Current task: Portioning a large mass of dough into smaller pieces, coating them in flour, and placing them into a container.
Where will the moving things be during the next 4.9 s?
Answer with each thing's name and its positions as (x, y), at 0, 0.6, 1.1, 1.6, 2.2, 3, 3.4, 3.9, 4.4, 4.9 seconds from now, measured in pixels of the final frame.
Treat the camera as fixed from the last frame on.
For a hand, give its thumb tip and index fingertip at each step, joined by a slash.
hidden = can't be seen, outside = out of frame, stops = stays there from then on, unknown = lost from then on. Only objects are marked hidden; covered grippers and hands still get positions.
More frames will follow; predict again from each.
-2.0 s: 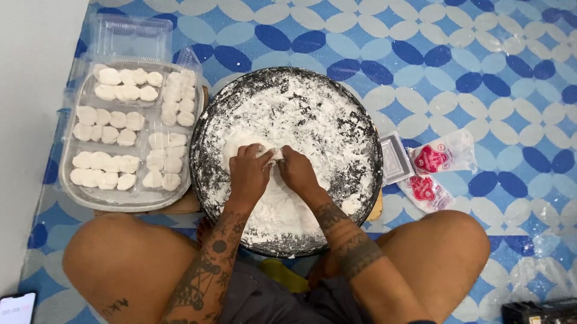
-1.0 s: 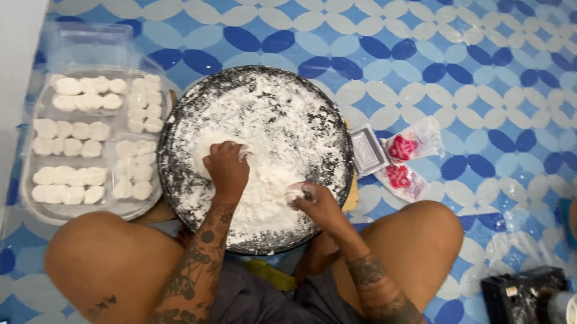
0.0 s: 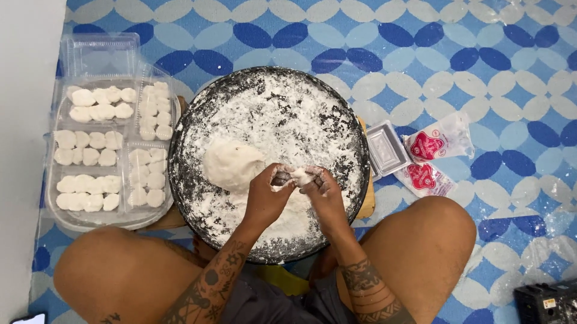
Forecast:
small white dough piece: (300, 176) (302, 176) (297, 171) (303, 178) (306, 173) (307, 178) (320, 182) (313, 182) (307, 186) (301, 176)
left hand: (296, 183)/(294, 173) (298, 182)/(297, 173) (288, 177)/(288, 166) (307, 186)/(288, 160) (298, 180)/(299, 170) (299, 180)/(302, 179) (272, 166)/(278, 162) (273, 169)/(276, 165) (279, 173)/(280, 166) (291, 183)/(291, 171)
right hand: (306, 187)/(308, 173) (307, 184)/(306, 171) (311, 182)/(312, 171) (316, 181)/(305, 178) (313, 178)/(317, 165) (311, 184)/(307, 166) (318, 181)/(320, 175) (313, 186)/(314, 175) (307, 193)/(306, 185) (310, 183)/(310, 171)

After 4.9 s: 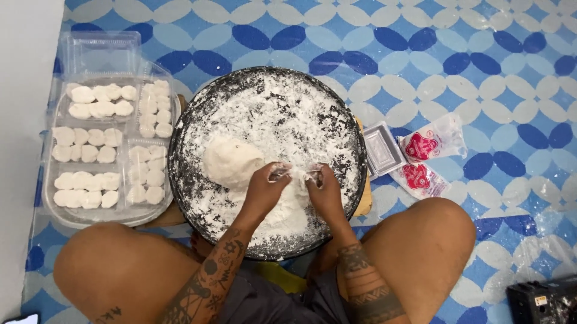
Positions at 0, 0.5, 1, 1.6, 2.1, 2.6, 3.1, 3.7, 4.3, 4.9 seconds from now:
small white dough piece: (300, 174) (303, 173) (312, 178) (305, 178) (302, 178) (300, 175) (306, 176) (304, 176) (305, 176) (303, 170)
left hand: (291, 180)/(290, 168) (296, 177)/(296, 172) (310, 192)/(307, 182) (298, 182)/(301, 181) (295, 178)/(298, 172) (288, 174)/(293, 170) (295, 182)/(299, 174) (294, 180)/(294, 167) (297, 182)/(298, 173) (294, 172)/(296, 165)
right hand: (309, 181)/(309, 169) (306, 181)/(305, 180) (315, 178)/(312, 176) (308, 179)/(304, 173) (301, 186)/(299, 178) (308, 186)/(308, 173) (311, 183)/(310, 171) (311, 182)/(311, 170) (321, 181)/(313, 172) (314, 185)/(312, 172)

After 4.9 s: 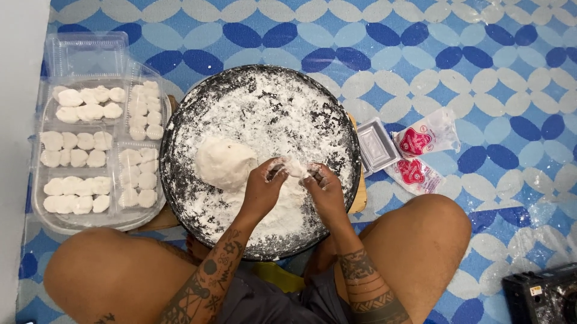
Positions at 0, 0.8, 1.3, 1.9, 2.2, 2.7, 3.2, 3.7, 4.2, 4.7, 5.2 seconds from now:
small white dough piece: (297, 168) (300, 176) (300, 171) (303, 178) (300, 175) (313, 182) (339, 191) (334, 197) (332, 192) (332, 192) hidden
small white dough piece: hidden hidden hidden hidden hidden hidden hidden hidden hidden (261, 168) (319, 192)
left hand: (287, 171)/(289, 163) (296, 180)/(293, 172) (292, 177)/(288, 164) (296, 180)/(300, 174) (294, 179)/(295, 170) (305, 187)/(305, 181) (257, 161)/(252, 148) (242, 168)/(239, 152) (231, 170)/(227, 152) (239, 169)/(239, 159) (249, 172)/(236, 153)
right hand: (308, 183)/(306, 171) (307, 182)/(302, 171) (306, 184)/(307, 168) (307, 185)/(306, 169) (309, 184)/(309, 170) (315, 189)/(310, 183) (343, 193)/(346, 182) (346, 191)/(340, 185) (252, 163)/(257, 145) (252, 177)/(266, 177) (317, 197)/(313, 180)

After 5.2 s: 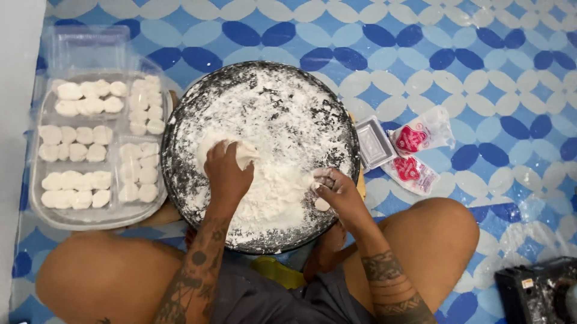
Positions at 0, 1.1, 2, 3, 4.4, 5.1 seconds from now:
small white dough piece: (320, 184) (298, 176) (302, 175) (295, 172) (298, 171) (293, 176)
left hand: (250, 165)/(238, 146) (293, 182)/(295, 167) (295, 185)/(298, 177) (292, 176)/(290, 172) (292, 177)/(292, 170) (281, 171)/(286, 166)
right hand: (319, 188)/(314, 172) (308, 184)/(306, 168) (308, 176)/(309, 173) (299, 180)/(297, 171) (299, 182)/(303, 169) (296, 186)/(292, 185)

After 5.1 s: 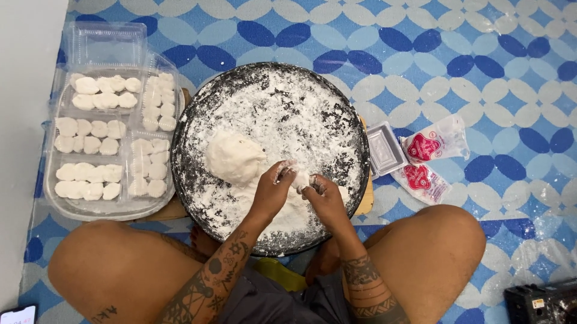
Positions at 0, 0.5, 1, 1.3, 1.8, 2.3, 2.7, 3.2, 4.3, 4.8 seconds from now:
small white dough piece: (300, 180) (320, 175) (344, 183) stops
small white dough piece: hidden hidden hidden hidden (260, 154) (319, 193) (330, 185) (300, 176) stops
left hand: (289, 174)/(293, 170) (298, 175)/(299, 168) (273, 165)/(269, 157) (247, 161)/(243, 149) (247, 164)/(247, 152) (248, 161)/(245, 149) (258, 157)/(251, 142) (287, 179)/(287, 165) (304, 193)/(299, 166) (297, 180)/(292, 173)
right hand: (302, 190)/(299, 189) (325, 181)/(323, 180) (350, 188)/(351, 180) (327, 178)/(337, 166) (259, 157)/(260, 147) (323, 200)/(321, 188) (335, 191)/(325, 177) (307, 185)/(310, 169) (319, 181)/(319, 171) (311, 183)/(314, 172)

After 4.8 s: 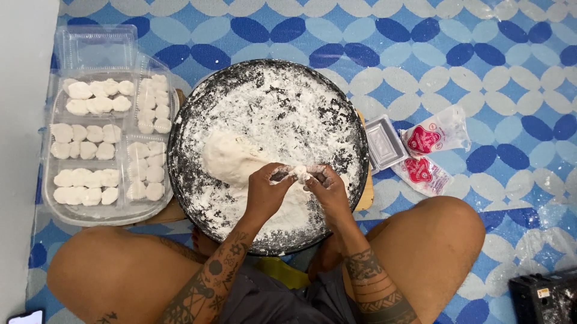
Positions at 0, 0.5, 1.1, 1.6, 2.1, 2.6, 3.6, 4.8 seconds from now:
left hand: (295, 178)/(290, 171) (288, 177)/(289, 169) (213, 152)/(206, 144) (236, 162)/(224, 148) (294, 181)/(291, 168) (297, 184)/(297, 176) (301, 181)/(296, 173) (284, 173)/(290, 171)
right hand: (309, 181)/(312, 169) (301, 179)/(294, 180) (303, 185)/(294, 176) (304, 180)/(303, 171) (309, 180)/(307, 167) (307, 179)/(298, 175) (312, 177)/(304, 173) (296, 184)/(298, 168)

